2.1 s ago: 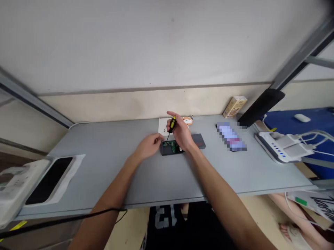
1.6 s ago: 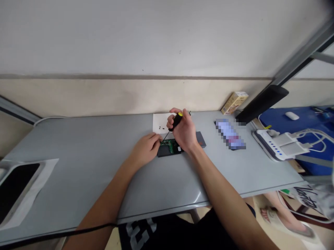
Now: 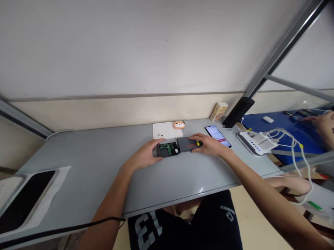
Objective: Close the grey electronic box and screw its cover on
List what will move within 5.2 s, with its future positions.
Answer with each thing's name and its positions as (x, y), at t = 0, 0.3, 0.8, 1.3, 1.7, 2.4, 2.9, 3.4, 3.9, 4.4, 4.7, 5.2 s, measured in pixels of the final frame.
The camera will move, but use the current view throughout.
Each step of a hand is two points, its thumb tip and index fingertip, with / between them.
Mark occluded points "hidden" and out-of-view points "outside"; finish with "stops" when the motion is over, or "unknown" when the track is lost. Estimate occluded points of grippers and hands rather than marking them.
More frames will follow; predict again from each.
black and yellow screwdriver: (199, 144) (195, 141) (186, 147) (185, 129) (178, 131) (183, 130) (180, 136) (181, 135) (183, 133) (178, 131) (183, 129) (195, 133)
grey box base with circuit board: (168, 149) (167, 148) (169, 149) (176, 150) (172, 149) (173, 146) (173, 145) (173, 144) (173, 144) (172, 144) (172, 144) (175, 144)
grey vented box cover: (187, 144) (184, 145) (175, 147) (177, 148) (172, 146) (172, 143) (173, 141) (174, 142) (174, 141) (172, 141) (172, 141) (176, 143)
small black screw: (162, 135) (162, 135) (162, 135) (162, 135) (162, 135) (162, 135) (162, 135) (162, 135) (162, 135) (163, 134) (166, 131) (180, 139)
left hand: (162, 157)/(165, 140) (164, 157)/(164, 138) (169, 158)/(167, 135) (172, 154)/(172, 145) (162, 144)/(162, 152) (165, 148)/(165, 141) (164, 147)/(163, 143) (165, 148)/(165, 145) (165, 147)/(165, 146) (163, 146)/(163, 147) (163, 145)/(163, 145) (178, 143)/(177, 142)
right hand: (194, 151)/(188, 139) (191, 152)/(185, 141) (181, 156)/(175, 144) (194, 119)/(187, 127) (182, 125)/(179, 130) (191, 122)/(186, 128) (186, 125)/(183, 132) (187, 125)/(184, 131) (190, 123)/(186, 130) (183, 126)/(180, 131) (191, 123)/(186, 128) (202, 123)/(200, 130)

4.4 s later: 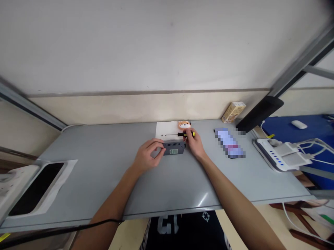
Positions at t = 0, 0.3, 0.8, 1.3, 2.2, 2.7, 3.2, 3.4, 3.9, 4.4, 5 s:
black and yellow screwdriver: (181, 134) (188, 131) (201, 136) (199, 137) (199, 137) (196, 132) (178, 135) (179, 135) (182, 131) (190, 129) (195, 129)
grey vented box cover: (173, 145) (174, 145) (178, 148) (177, 149) (178, 147) (179, 145) (178, 148) (178, 147) (176, 143) (179, 150) (178, 146)
small black screw: (166, 135) (169, 131) (183, 141) hidden hidden hidden hidden hidden hidden hidden hidden
left hand: (163, 149)/(163, 150) (163, 149)/(163, 149) (180, 148)/(179, 147) (180, 149)/(182, 145) (181, 147)/(181, 146) (180, 148)/(183, 147) (178, 153)/(186, 150) (172, 155)/(185, 148) (170, 150)/(172, 144) (173, 151)/(172, 145) (170, 145)/(171, 147)
right hand: (187, 128)/(184, 134) (197, 125)/(191, 130) (209, 127)/(207, 133) (206, 127)/(205, 133) (207, 127)/(206, 133) (205, 124)/(200, 130) (183, 135)/(179, 133) (184, 135)/(180, 133) (189, 130)/(184, 130) (201, 125)/(194, 127) (204, 126)/(199, 128)

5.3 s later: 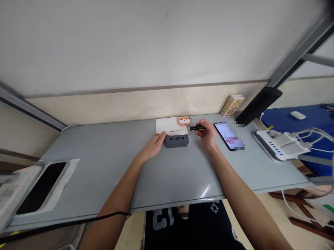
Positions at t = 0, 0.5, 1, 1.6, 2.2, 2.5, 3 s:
black and yellow screwdriver: (192, 128) (188, 132) (186, 129) (178, 131) (199, 129) stops
left hand: (165, 133)/(169, 139) (163, 133)/(166, 134) (157, 134)/(165, 135) (157, 134)/(164, 136) (173, 146)/(181, 141) (174, 146)/(181, 139) (175, 145)/(182, 138)
right hand: (201, 123)/(198, 126) (195, 126)/(193, 129) (193, 124)/(191, 128) (183, 128)/(180, 129) (206, 121)/(204, 125) stops

